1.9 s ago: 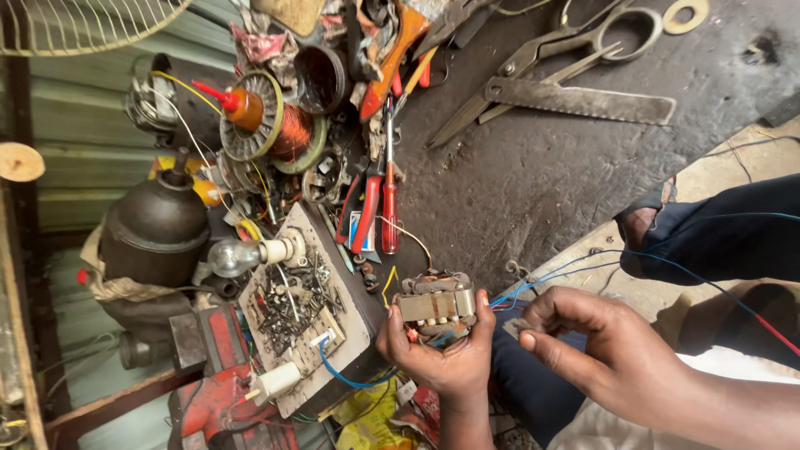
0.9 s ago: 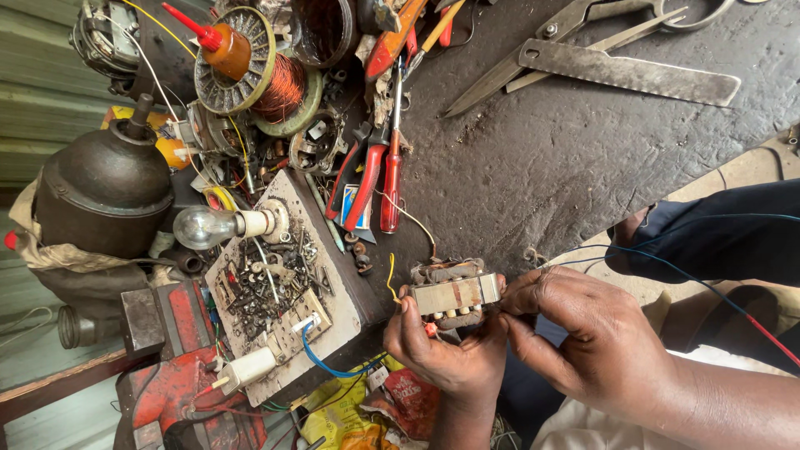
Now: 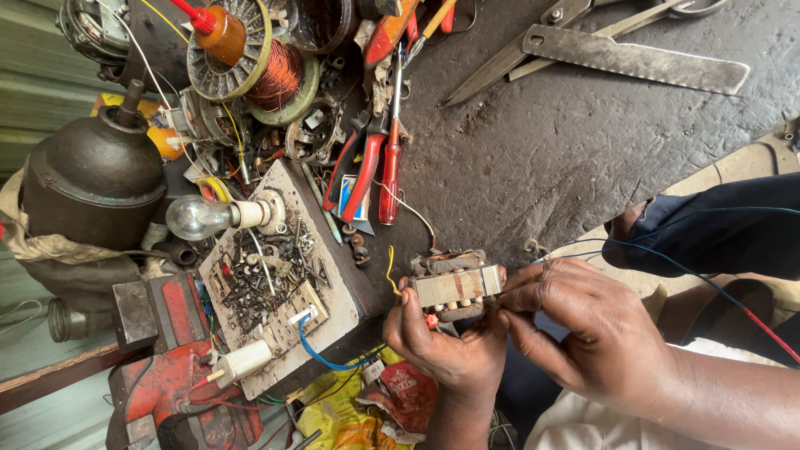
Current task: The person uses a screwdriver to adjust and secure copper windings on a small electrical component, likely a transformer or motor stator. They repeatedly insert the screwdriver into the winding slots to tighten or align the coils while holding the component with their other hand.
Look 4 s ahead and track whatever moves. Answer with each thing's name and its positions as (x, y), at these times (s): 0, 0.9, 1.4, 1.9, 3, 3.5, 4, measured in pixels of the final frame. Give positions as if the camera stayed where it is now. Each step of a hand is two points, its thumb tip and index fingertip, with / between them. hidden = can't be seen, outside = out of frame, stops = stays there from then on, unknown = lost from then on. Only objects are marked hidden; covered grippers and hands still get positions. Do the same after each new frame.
copper-wound motor stator: (455, 288) (454, 282) (453, 282) (454, 281) (453, 277) (451, 263) (475, 257)
double-edge razor blade: (492, 301) (493, 296) (491, 296) (491, 295) (491, 294) (525, 200) (563, 95)
left hand: (495, 285)/(406, 294) (500, 285)/(407, 290) (498, 281)/(407, 289) (499, 280)/(406, 287) (495, 275)/(406, 283) (486, 294)/(422, 211) (469, 306)/(479, 190)
right hand: (507, 326)/(509, 305) (511, 314)/(510, 300) (508, 315)/(511, 303) (508, 314)/(508, 300) (506, 311)/(510, 300) (570, 208)/(568, 183) (592, 249)/(587, 197)

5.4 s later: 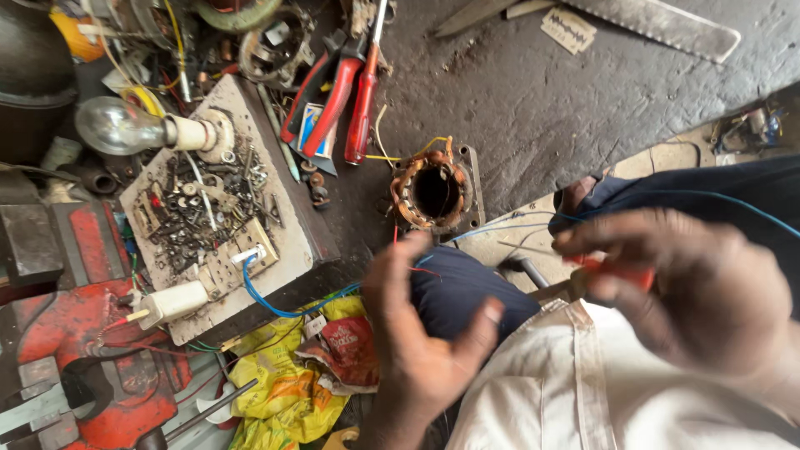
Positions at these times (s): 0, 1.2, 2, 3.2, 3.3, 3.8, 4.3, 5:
small orange-red screwdriver: (600, 269) hidden hidden (480, 231) (478, 230) (477, 227) (478, 226) (487, 221)
left hand: (491, 304)/(402, 246) (449, 244)/(403, 212) (447, 238)/(408, 218) (445, 240)/(411, 221) stops
right hand: (590, 290)/(593, 275) (508, 266)/(451, 231) (477, 222)/(443, 177) (513, 256)/(493, 223) (511, 260)/(489, 226) (509, 262)/(491, 225) (511, 248)/(487, 223) (517, 243)/(498, 214)

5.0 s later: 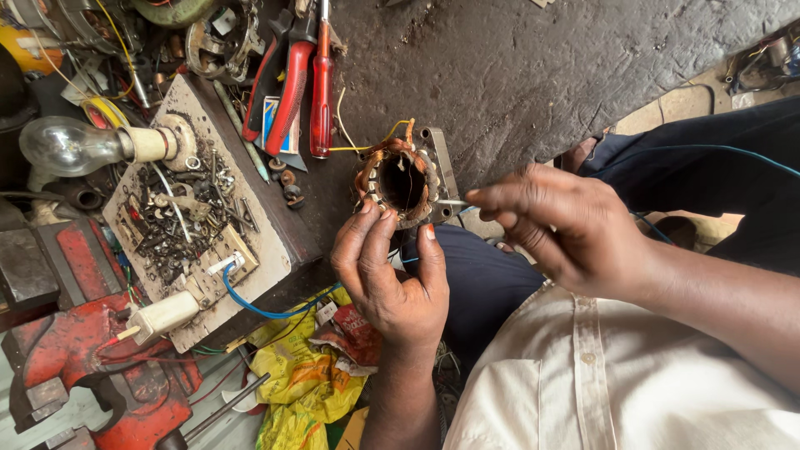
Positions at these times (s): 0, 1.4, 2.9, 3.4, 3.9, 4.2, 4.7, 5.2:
copper-wound motor stator: (404, 181) (406, 177) (402, 179) (385, 176) (389, 187) (391, 194) (395, 205) (395, 182)
small orange-red screwdriver: (465, 202) (446, 204) hidden hidden hidden (361, 258) (353, 185) (523, 178)
left hand: (424, 224)/(388, 209) (420, 222)/(386, 206) (424, 224)/(384, 210) (427, 230)/(387, 207) (432, 241)/(392, 222) (426, 243)/(388, 229) (414, 242)/(378, 220) (424, 232)/(412, 222)
right hand: (498, 223)/(476, 194) (493, 246)/(456, 204) (493, 238)/(472, 219) (463, 223)/(488, 204) (402, 250)/(395, 228) (397, 255)/(372, 230) (354, 212)/(323, 157) (516, 202)/(505, 129)

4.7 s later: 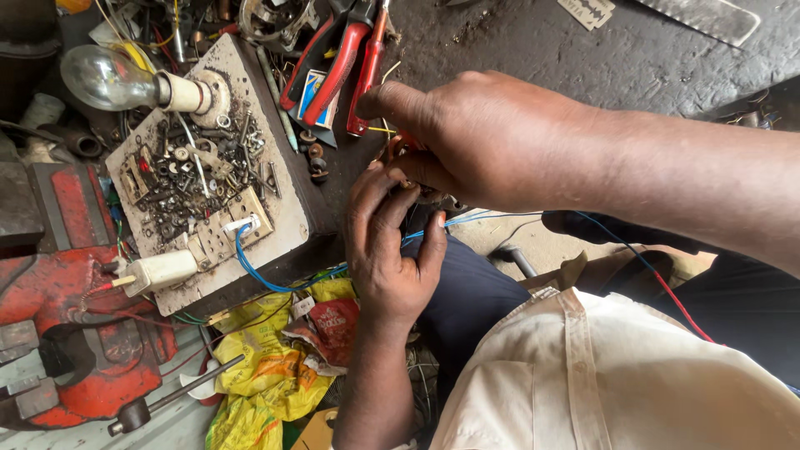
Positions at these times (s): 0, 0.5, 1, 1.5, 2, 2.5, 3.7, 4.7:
copper-wound motor stator: (422, 177) (427, 155) (417, 157) (417, 157) (417, 157) (422, 158) (427, 158) (427, 153)
small orange-red screwdriver: (400, 143) (555, 162) (526, 224) (533, 188) (480, 200) (468, 196) (480, 197) (469, 185)
left hand: (438, 213)/(413, 184) (450, 204)/(443, 191) (466, 219)/(437, 192) (441, 234)/(413, 219) (445, 215)/(416, 201) (449, 207)/(421, 199) (447, 205)/(424, 196) (433, 214)/(402, 202)
right hand: (397, 168)/(374, 112) (544, 183)/(546, 114) (515, 239)/(519, 193) (532, 206)/(535, 176) (490, 215)/(499, 201) (481, 212)/(475, 197) (494, 211)/(484, 192) (490, 201)/(474, 184)

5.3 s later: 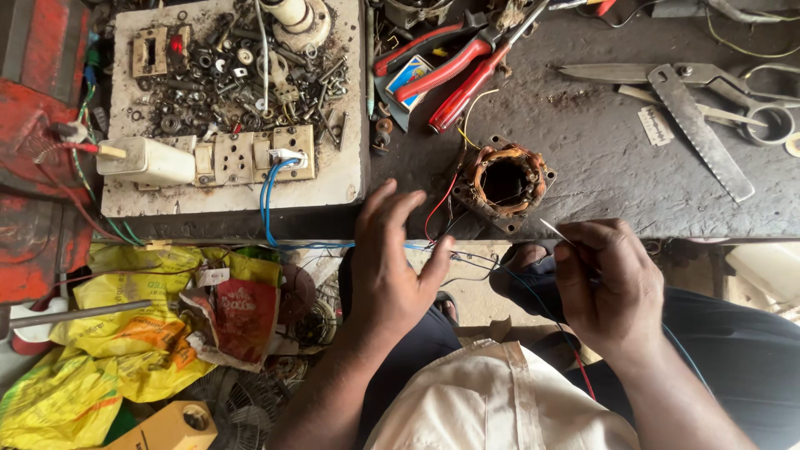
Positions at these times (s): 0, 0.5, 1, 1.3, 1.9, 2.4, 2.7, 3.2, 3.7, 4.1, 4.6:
copper-wound motor stator: (505, 184) (497, 186) (516, 196) (515, 198) (525, 192) (525, 192) (525, 192) (524, 198) (528, 198) stops
small orange-red screwdriver: (565, 239) (547, 203) (561, 217) (554, 200) (580, 284) (649, 303) (623, 277) (602, 261) (597, 256) (596, 254) (591, 253)
left hand: (444, 238)/(415, 196) (449, 225)/(426, 185) (434, 205)/(413, 171) (438, 200)/(424, 168) (473, 233)/(458, 203) (519, 251)/(496, 217) (527, 250)/(487, 192) (530, 253)/(489, 194) (532, 250)/(489, 190) (532, 251)/(490, 191) (513, 247)/(506, 215)
right hand: (557, 242)/(568, 225) (493, 238)/(565, 139) (507, 248)/(578, 165) (511, 265)/(581, 174) (588, 302)/(580, 251) (622, 343)/(637, 284) (599, 277)/(612, 255) (593, 266)/(608, 258) (586, 259)/(599, 250) stops

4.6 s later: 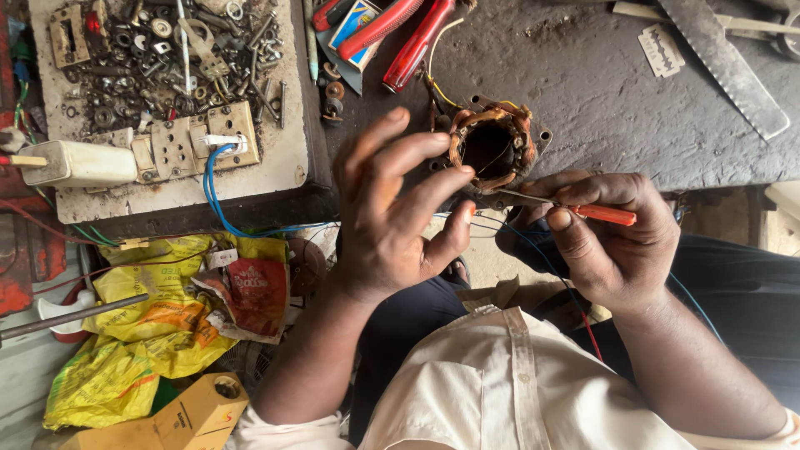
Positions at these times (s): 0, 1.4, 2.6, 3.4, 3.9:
left hand: (475, 208)/(462, 172) (467, 176)/(460, 168) (466, 182)/(463, 175) (467, 160)/(459, 157) (467, 180)/(466, 171)

